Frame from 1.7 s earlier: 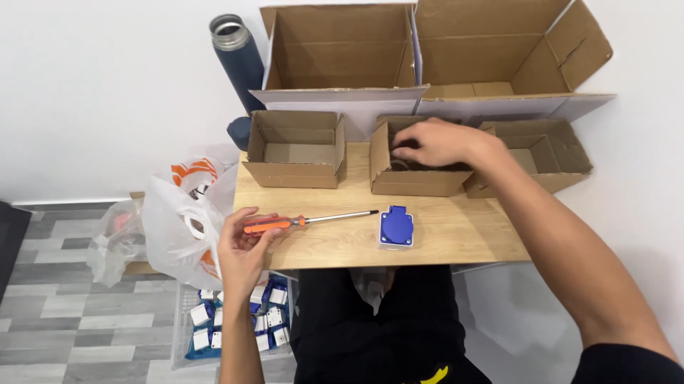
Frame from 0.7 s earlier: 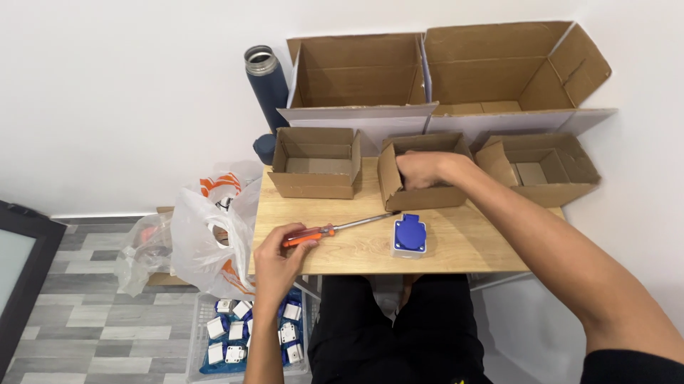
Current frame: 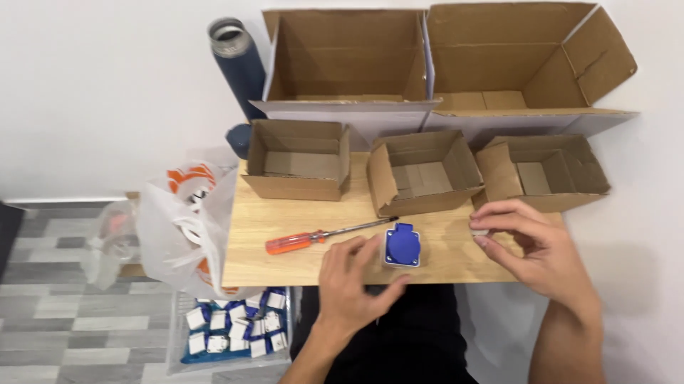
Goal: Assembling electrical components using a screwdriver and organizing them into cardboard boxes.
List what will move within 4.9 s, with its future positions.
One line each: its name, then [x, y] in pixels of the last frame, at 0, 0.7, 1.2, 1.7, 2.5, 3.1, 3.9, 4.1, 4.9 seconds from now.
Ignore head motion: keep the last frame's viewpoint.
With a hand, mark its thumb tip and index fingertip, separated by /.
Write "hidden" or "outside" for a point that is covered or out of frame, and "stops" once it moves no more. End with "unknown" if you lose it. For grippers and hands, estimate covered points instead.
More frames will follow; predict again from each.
blue and white electrical socket: [402, 246] [407, 251] [408, 255] [408, 255] [408, 256] [404, 259] [406, 257] [408, 259] [403, 262]
small white threaded cap: [480, 230] [460, 256] [429, 239] [427, 242] [426, 243] hidden hidden hidden hidden
left hand: [402, 272]/[375, 238] [414, 265]/[400, 234] [416, 268]/[405, 238] [412, 268]/[404, 239] [414, 268]/[405, 240] [412, 274]/[403, 246] [414, 278]/[405, 247] [415, 278]/[405, 247] [409, 285]/[415, 241]
right hand: [479, 241]/[472, 228] [463, 269]/[468, 256] [430, 247]/[429, 243] [436, 248]/[429, 247] [439, 249]/[422, 241] [423, 250]/[431, 253] [440, 260]/[422, 256] [436, 255]/[421, 252] [437, 262]/[431, 244]

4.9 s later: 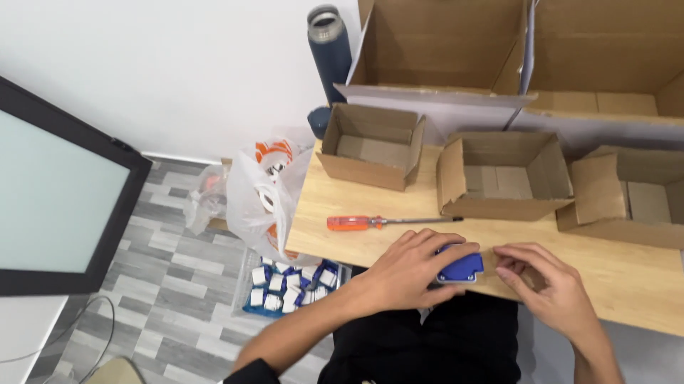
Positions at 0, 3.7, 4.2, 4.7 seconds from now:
dark blue metal bottle: [332, 55] [347, 251] outside [323, 46]
left hand: [461, 288]/[477, 245] [332, 344]/[336, 343] outside [343, 38]/[301, 2]

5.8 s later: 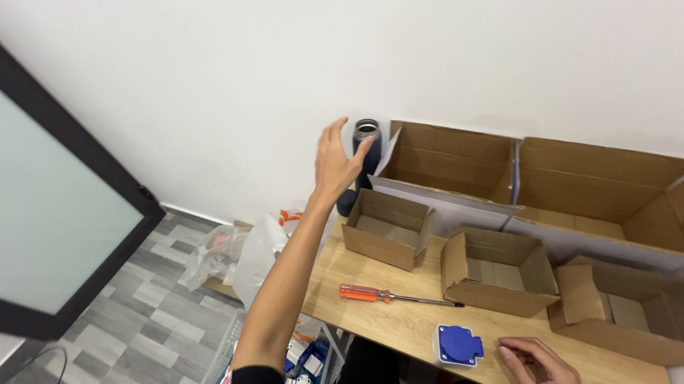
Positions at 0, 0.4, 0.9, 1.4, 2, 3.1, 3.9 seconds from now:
blue and white electrical socket: [457, 346] [460, 342] [455, 345] [448, 332] [436, 326] [436, 340] outside
left hand: [369, 138]/[347, 118] [452, 336]/[447, 299] [459, 370]/[458, 322] [457, 353]/[442, 316] [452, 354]/[429, 311] [429, 363]/[423, 309] outside
right hand: [500, 349]/[496, 342] [449, 383]/[467, 322] [453, 362]/[461, 321] [431, 358]/[457, 309] [421, 355]/[453, 313] [429, 373]/[443, 331] [446, 382]/[440, 338]

